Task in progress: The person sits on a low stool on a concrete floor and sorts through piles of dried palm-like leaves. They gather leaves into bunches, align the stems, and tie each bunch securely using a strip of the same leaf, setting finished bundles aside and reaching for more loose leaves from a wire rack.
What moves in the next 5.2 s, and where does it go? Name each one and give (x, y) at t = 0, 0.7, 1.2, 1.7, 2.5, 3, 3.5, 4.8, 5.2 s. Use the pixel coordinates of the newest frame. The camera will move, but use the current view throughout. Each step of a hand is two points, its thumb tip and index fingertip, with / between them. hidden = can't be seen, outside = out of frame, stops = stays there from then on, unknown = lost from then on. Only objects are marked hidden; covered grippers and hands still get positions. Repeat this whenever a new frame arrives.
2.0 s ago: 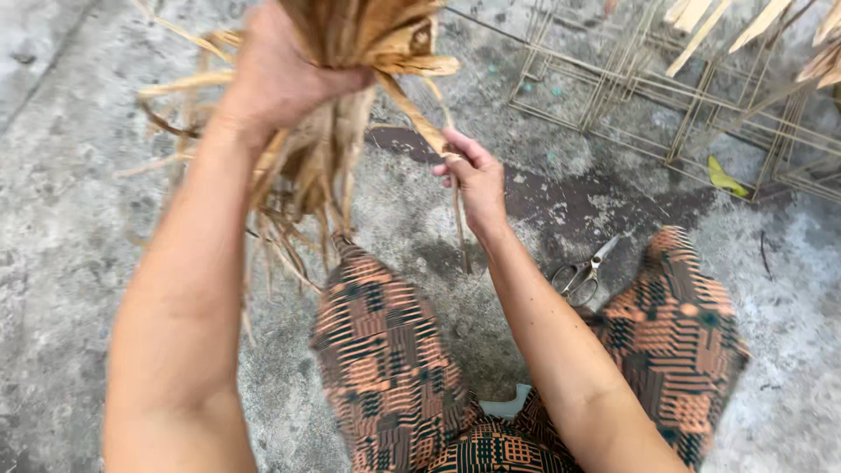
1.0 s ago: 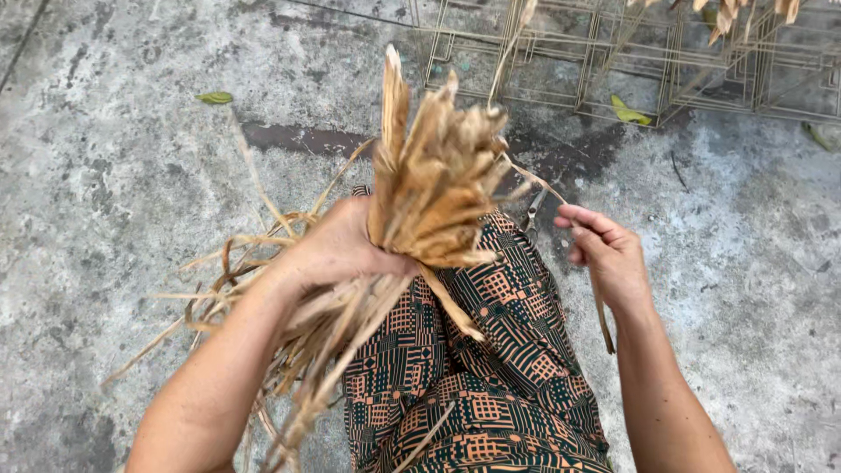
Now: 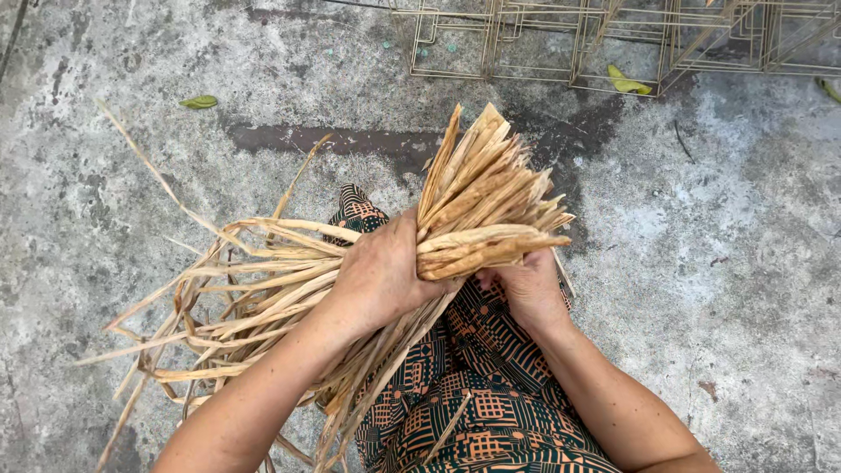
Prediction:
long bundle of dried leaves: (368, 276) (352, 298) (360, 308) (352, 312) (364, 289) (383, 274) (391, 286) (380, 296) (399, 273)
single dried leaf strip: (564, 273) (564, 273) (564, 273) (564, 273) hidden hidden (557, 326) (481, 229) (489, 205)
left hand: (451, 287)/(420, 213) (467, 321)/(433, 213) (460, 306)/(443, 219) (446, 315)/(431, 218) (452, 270)/(433, 195) (437, 265)/(397, 187) (498, 266)/(466, 175) (470, 225)/(470, 209) (484, 182)/(453, 188)
right hand: (485, 254)/(484, 248) (577, 229)/(573, 153) (535, 182)/(491, 159) (547, 232)/(556, 226) (532, 224)/(537, 227) (518, 190)/(508, 173) (528, 279)/(518, 286) (474, 216)/(464, 203) (476, 188)/(474, 185)

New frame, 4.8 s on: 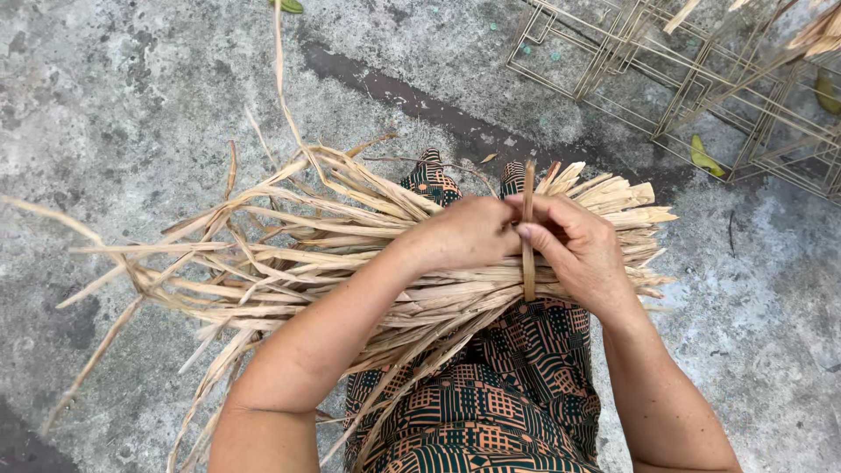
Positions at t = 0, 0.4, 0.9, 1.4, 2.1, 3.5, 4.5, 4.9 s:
long bundle of dried leaves: (401, 269) (420, 253) (446, 251) (455, 230) (440, 229) (401, 241) (392, 242) (388, 242)
single dried leaf strip: (528, 243) (537, 222) (567, 184) (567, 176) (561, 187) (510, 218) (505, 228) (494, 231)
left hand: (514, 235)/(516, 219) (533, 199)/(498, 193) (557, 186)/(551, 184) (577, 188)/(565, 182) (571, 197)/(555, 174) (520, 220)/(516, 213) (504, 230)/(499, 223) (493, 231)/(492, 222)
right hand: (525, 228)/(519, 212) (535, 203)/(533, 199) (565, 174)/(569, 172) (568, 155)/(570, 140) (561, 195)/(556, 184) (528, 232)/(504, 183) (528, 226)/(528, 214) (493, 236)/(501, 233)

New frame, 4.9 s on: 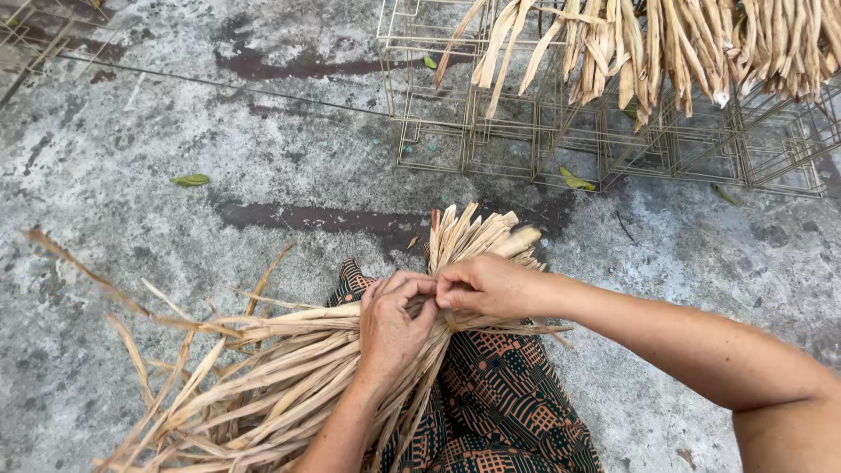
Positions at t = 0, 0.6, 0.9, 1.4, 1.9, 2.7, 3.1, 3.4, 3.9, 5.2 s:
single dried leaf strip: (439, 300) (464, 303) (461, 306) (457, 299) stops
left hand: (438, 300)/(434, 292) (461, 305)/(457, 299) (456, 315)/(454, 299) (459, 296)/(442, 284) (441, 306)/(440, 295) (450, 314)/(441, 303) (455, 316)/(441, 302) (453, 314)/(442, 297) (435, 315)/(442, 298) (452, 329)/(434, 286)
right hand: (440, 305)/(446, 299) (481, 314)/(483, 301) (464, 315)/(468, 301) (457, 286)/(468, 275) (467, 308)/(472, 296) (459, 305)/(466, 299) (475, 313)/(469, 297) (467, 299)/(467, 288) (469, 299)/(469, 291) (529, 257)/(528, 246)

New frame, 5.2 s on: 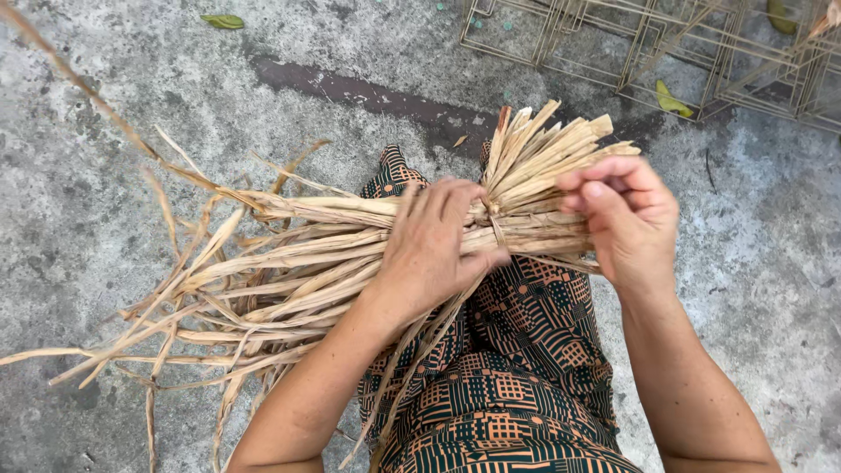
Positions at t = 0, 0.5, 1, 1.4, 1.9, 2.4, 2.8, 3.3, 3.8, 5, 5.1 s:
long bundle of dried leaves: (374, 252) (336, 150) (454, 19) outside (429, 11) outside outside outside outside (375, 23) outside
single dried leaf strip: (494, 221) (349, 65) hidden hidden hidden hidden hidden hidden hidden hidden hidden
left hand: (486, 245)/(478, 197) (396, 137)/(320, 6) outside (464, 133)/(442, 44) (459, 77)/(427, 41) (453, 44)/outside (455, 66)/(418, 28) (455, 63)/(432, 39) (427, 77)/(409, 49) (419, 98)/(382, 62) (401, 86)/(352, 39)
right hand: (594, 185)/(596, 172) (587, 194)/(606, 124) (408, 83)/(438, 3) (505, 26)/outside (430, 113)/(452, 26) (428, 144)/(426, 118) (422, 145)/(426, 116) (425, 148)/(431, 144) (399, 174)/(397, 155) (407, 189)/(415, 181) (409, 174)/(420, 146)

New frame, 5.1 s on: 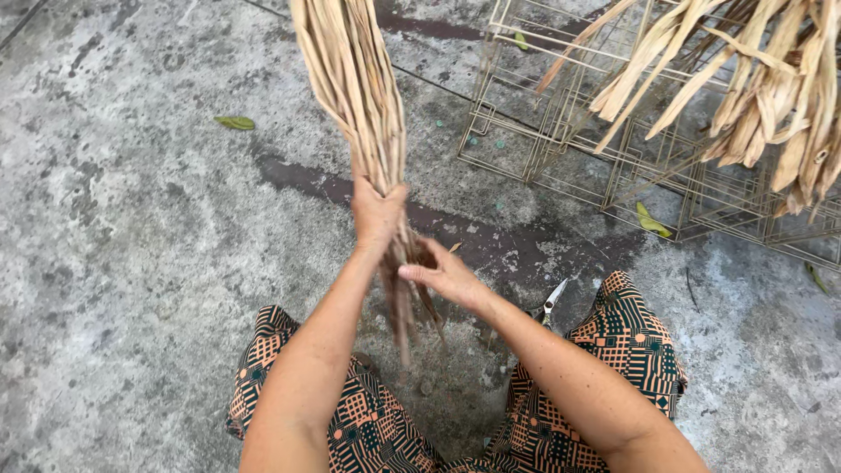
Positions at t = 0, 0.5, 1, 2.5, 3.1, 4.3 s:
long bundle of dried leaves: (364, 105) (381, 105) (433, 164) (335, 178) stops
single dried leaf strip: hidden hidden (562, 151) (389, 206) stops
left hand: (399, 187)/(356, 144) (321, 188)/(289, 134) (232, 165)/(229, 148) (326, 155)/(312, 126) (357, 145)/(359, 120) (338, 376)/(336, 369)
right hand: (403, 270)/(414, 240) (660, 169)/(681, 105) (650, 210)/(656, 140) (574, 197)/(565, 183) (713, 288)/(693, 266) (513, 312)/(495, 302)

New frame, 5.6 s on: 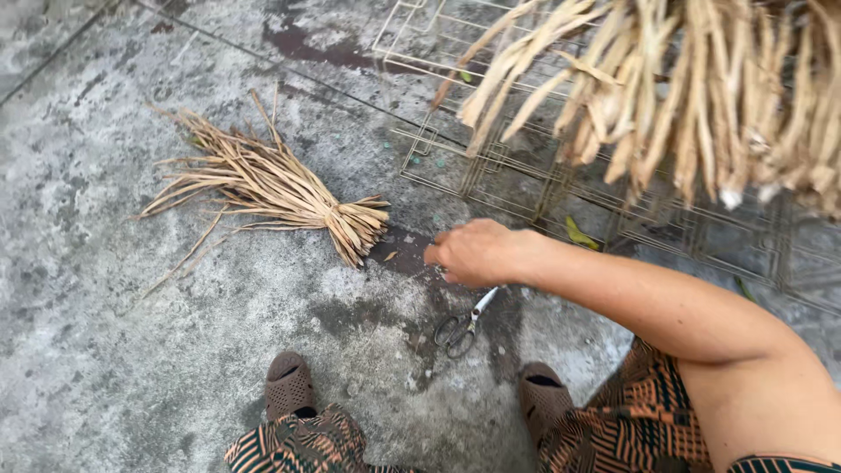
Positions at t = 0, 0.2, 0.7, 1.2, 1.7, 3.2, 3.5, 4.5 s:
bunch of loose dried leaves: (644, 79) (644, 79) (644, 79) (644, 79) (644, 79) (644, 79) (605, 100) (630, 107)
left hand: (292, 382)/(291, 372) (282, 387)/(280, 375) (196, 346)/(192, 327) (360, 162)/(357, 139) (523, 101)/(534, 75) (552, 4)/(536, 18) (537, 45)/(491, 44) (589, 86)/(558, 86)
right hand: (450, 283)/(436, 262) (456, 267)/(437, 246) (465, 211)/(452, 199) (480, 195)/(469, 188) (482, 246)/(477, 234) (490, 277)/(478, 259) (492, 276)/(481, 259) (665, 108)/(733, 106)

